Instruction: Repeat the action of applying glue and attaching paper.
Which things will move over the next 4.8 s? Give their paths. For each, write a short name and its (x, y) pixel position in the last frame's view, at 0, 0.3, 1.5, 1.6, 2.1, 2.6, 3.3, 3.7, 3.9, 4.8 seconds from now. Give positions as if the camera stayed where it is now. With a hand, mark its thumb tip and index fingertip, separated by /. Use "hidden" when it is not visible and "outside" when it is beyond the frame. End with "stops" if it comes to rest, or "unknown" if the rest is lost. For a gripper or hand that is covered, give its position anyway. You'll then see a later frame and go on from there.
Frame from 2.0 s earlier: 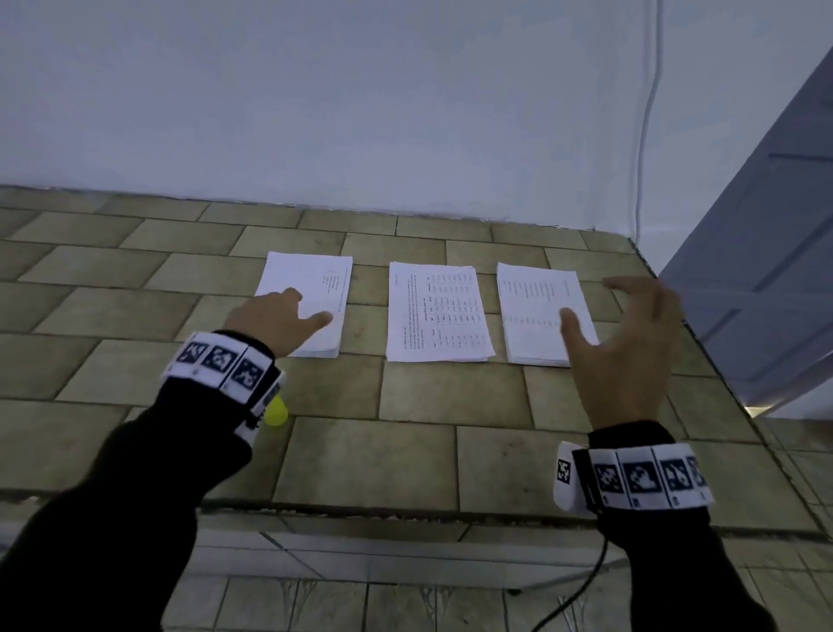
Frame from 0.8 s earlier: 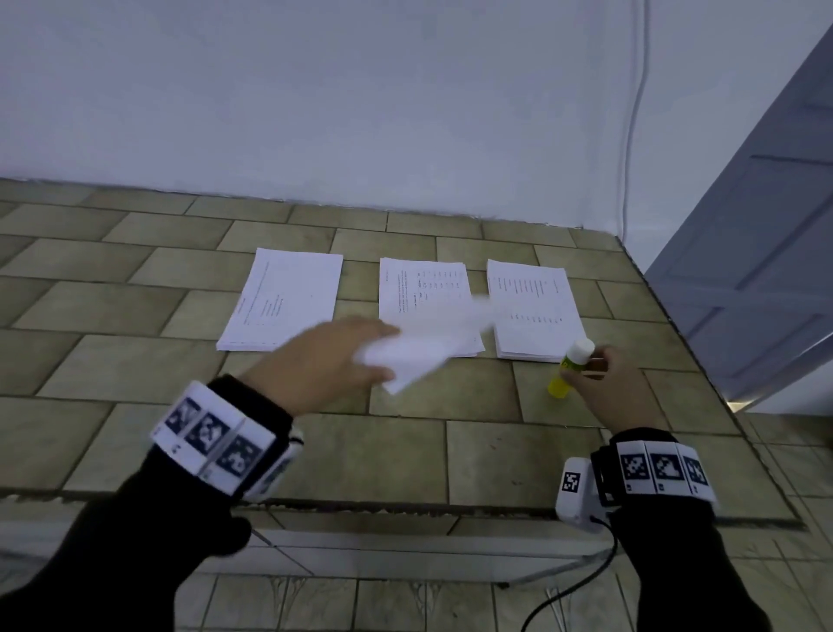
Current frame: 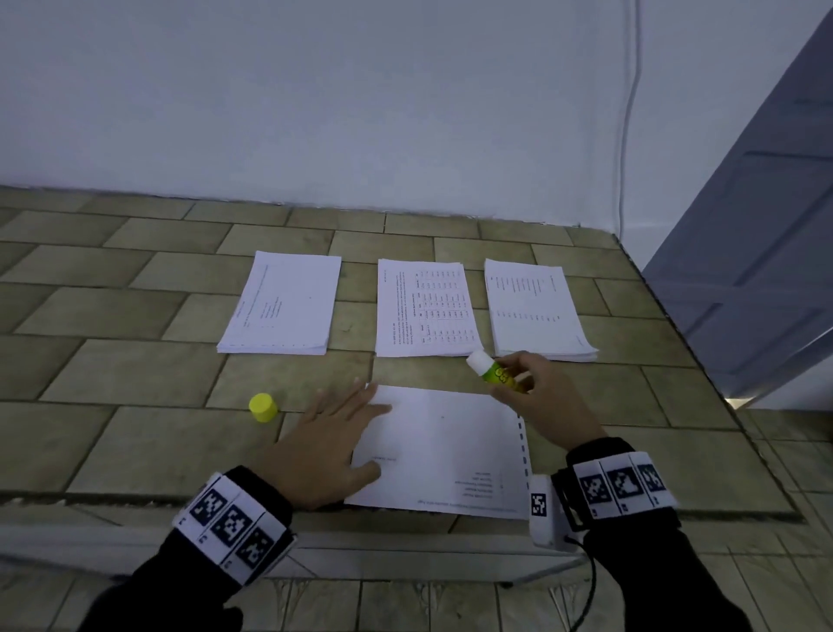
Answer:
yellow glue stick: (496, 373) (445, 384) (500, 373) (519, 374) (410, 399) (434, 403) (439, 427) (388, 450) (437, 449) (400, 452)
left hand: (383, 462)/(393, 399) (400, 450)/(377, 395) (401, 451)/(367, 386) (401, 453)/(367, 385) (403, 458)/(367, 382) (402, 459)/(366, 382) (380, 431)/(367, 383) (371, 428)/(365, 391) (371, 426)/(366, 386) (373, 426)/(367, 385)
right hand: (487, 385)/(491, 363) (445, 399)/(450, 366) (495, 378)/(503, 375) (510, 382)/(518, 375) (400, 412)/(411, 401) (423, 413)/(431, 407) (431, 440)/(437, 430) (377, 468)/(379, 445) (425, 465)/(423, 447) (396, 471)/(393, 447)

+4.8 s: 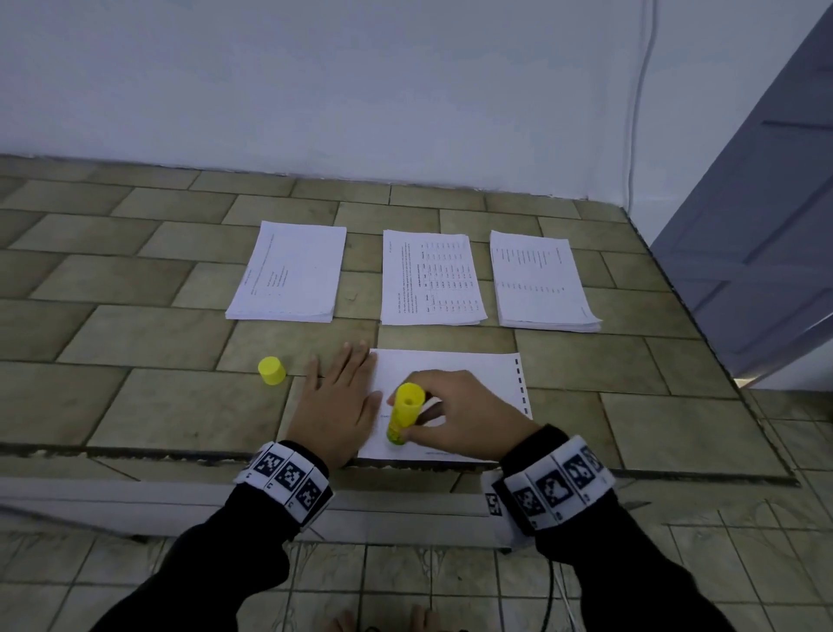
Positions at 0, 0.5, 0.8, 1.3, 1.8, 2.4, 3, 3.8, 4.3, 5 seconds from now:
yellow glue stick: (405, 412) (389, 354) (408, 336) (454, 409) (454, 332) (527, 404) (518, 341) (575, 344) (596, 333) (596, 333)
left hand: (379, 389)/(373, 351) (373, 388)/(372, 361) (382, 391)/(374, 353) (407, 416)/(372, 349) (407, 418)/(372, 349) (407, 416)/(371, 347) (407, 416)/(371, 349) (405, 414)/(371, 350) (400, 404)/(370, 357) (396, 400)/(366, 347)
right hand: (401, 429)/(398, 407) (389, 375)/(388, 361) (405, 353)/(410, 341) (449, 426)/(439, 404) (453, 350)/(455, 339) (519, 426)/(512, 400) (511, 359)/(513, 346) (567, 351)/(578, 336) (568, 359)/(591, 376) (502, 318)/(535, 306)

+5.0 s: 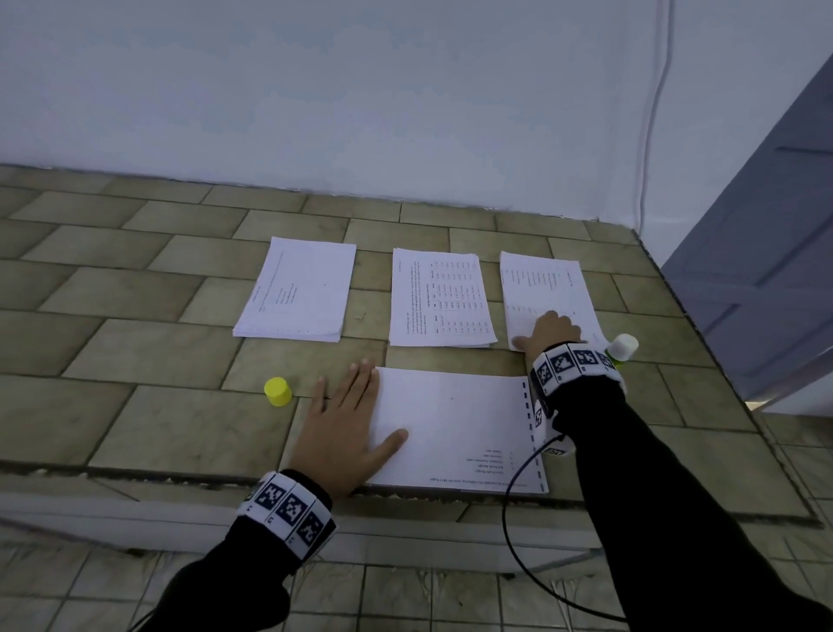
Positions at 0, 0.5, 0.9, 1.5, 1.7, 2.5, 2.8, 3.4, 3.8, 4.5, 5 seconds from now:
perforated sheet with a two-column list: (548, 298) (500, 280) (448, 405) (457, 409) (454, 419) (456, 426) stops
left hand: (403, 426)/(374, 369) (391, 407)/(373, 358) (375, 381)/(383, 362) (380, 409)/(395, 391) (384, 421)/(398, 397) (387, 430)/(397, 405) (386, 432)/(396, 406) (385, 433)/(393, 407) (386, 434)/(391, 407) (402, 411)/(385, 387) (396, 422)/(388, 389)
right hand: (511, 340)/(545, 329) (512, 315)/(524, 294) (496, 428)/(490, 402) (530, 420)/(528, 399) (524, 433)/(522, 409) (524, 448)/(522, 417) (527, 450)/(524, 417) (527, 449)/(524, 417) (526, 450)/(523, 417) (515, 433)/(515, 405) (389, 417)/(400, 375)

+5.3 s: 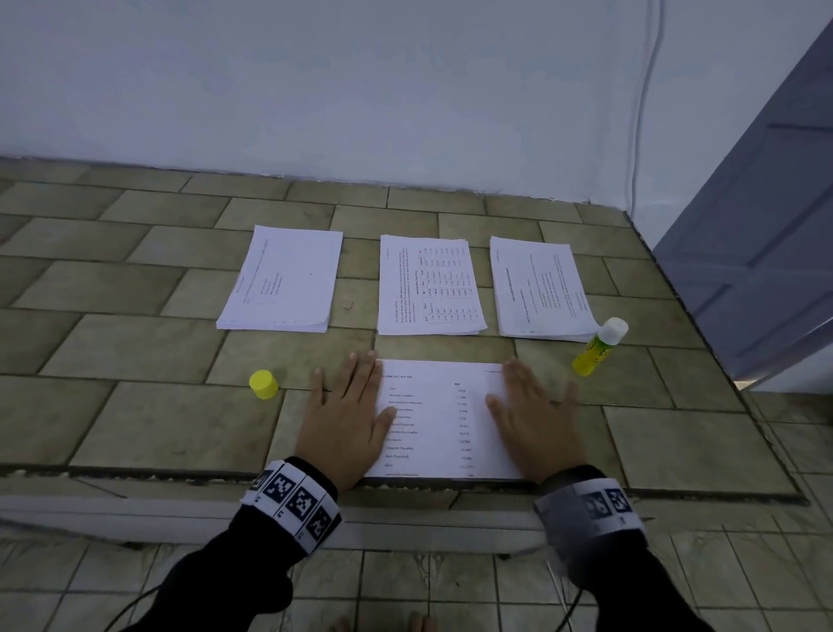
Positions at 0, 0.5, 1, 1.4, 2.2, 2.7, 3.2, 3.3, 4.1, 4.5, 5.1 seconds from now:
perforated sheet with a two-column list: (445, 418) (445, 418) (445, 418) (445, 418) (445, 418) (451, 298) (428, 285) stops
perforated sheet with a four-line list: (284, 278) (284, 278) (284, 278) (284, 278) (284, 278) (284, 278) (284, 278) (284, 278) (284, 278) (284, 278) (337, 223)
left hand: (391, 406)/(375, 373) (389, 399)/(376, 378) (390, 407)/(376, 373) (389, 406)/(374, 373) (395, 400)/(373, 369) (393, 402)/(373, 352) (394, 402)/(378, 362) (394, 402)/(378, 362) (303, 290)/(267, 276) (312, 315)/(275, 292) (324, 267)/(309, 234)
right hand: (493, 396)/(503, 361) (386, 426)/(394, 387) (450, 396)/(467, 369) (493, 398)/(500, 358) (495, 369)/(499, 356) (532, 282)/(532, 286) (478, 303)/(478, 292) (473, 308)/(479, 294) (579, 302)/(640, 268) (579, 344)/(610, 334) (582, 357)/(601, 337)

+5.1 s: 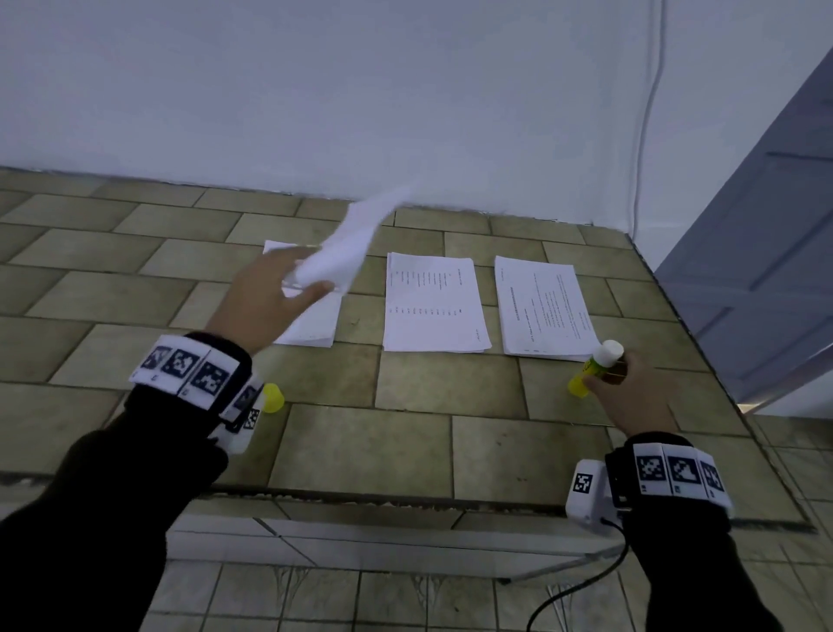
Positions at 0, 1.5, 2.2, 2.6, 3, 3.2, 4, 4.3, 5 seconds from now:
yellow glue stick: (595, 369) (445, 367) (406, 361) (518, 367) (446, 389) (407, 396) (533, 402) (489, 412) (482, 451)
perforated sheet with a four-line list: (349, 241) (454, 444) stops
left hand: (335, 283)/(320, 252) (409, 449)/(379, 390) (407, 449)/(375, 384) (405, 448)/(373, 390) (406, 451)/(378, 377) (412, 460)/(383, 385) (408, 456)/(381, 385) (383, 426)/(379, 388) (379, 428)/(377, 392)
right hand: (586, 378)/(605, 358) (433, 382)/(443, 352) (399, 371)/(411, 355) (508, 365)/(518, 368) (433, 397)/(447, 404) (397, 403)/(408, 401) (521, 412)/(530, 410) (471, 424)/(483, 425) (470, 463)/(470, 453)

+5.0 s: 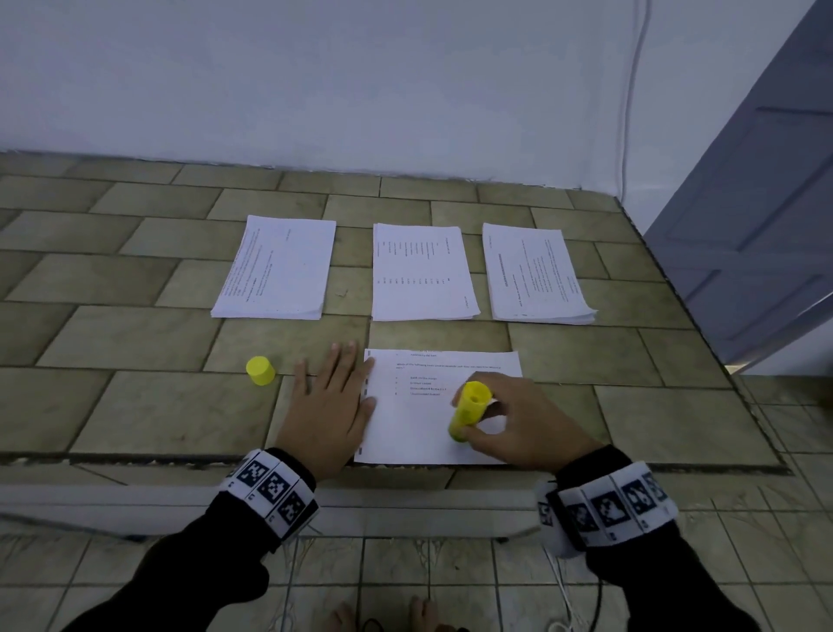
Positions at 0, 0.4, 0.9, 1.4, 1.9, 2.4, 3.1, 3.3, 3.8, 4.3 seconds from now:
yellow glue stick: (470, 410) (545, 406) (392, 422) (391, 338) (440, 398) (447, 389) (496, 371) (522, 405) (518, 351) (536, 357)
left hand: (371, 395)/(367, 362) (371, 395)/(369, 357) (372, 391)/(369, 361) (371, 395)/(366, 362) (395, 412)/(372, 353) stops
right hand: (458, 422)/(459, 413) (533, 421)/(530, 407) (383, 437)/(385, 415) (385, 355)/(391, 340) (429, 412)/(425, 394) (437, 405)/(438, 393) (484, 383)/(483, 367) (511, 425)/(505, 402) (507, 367)/(511, 356) (540, 358)/(541, 341)

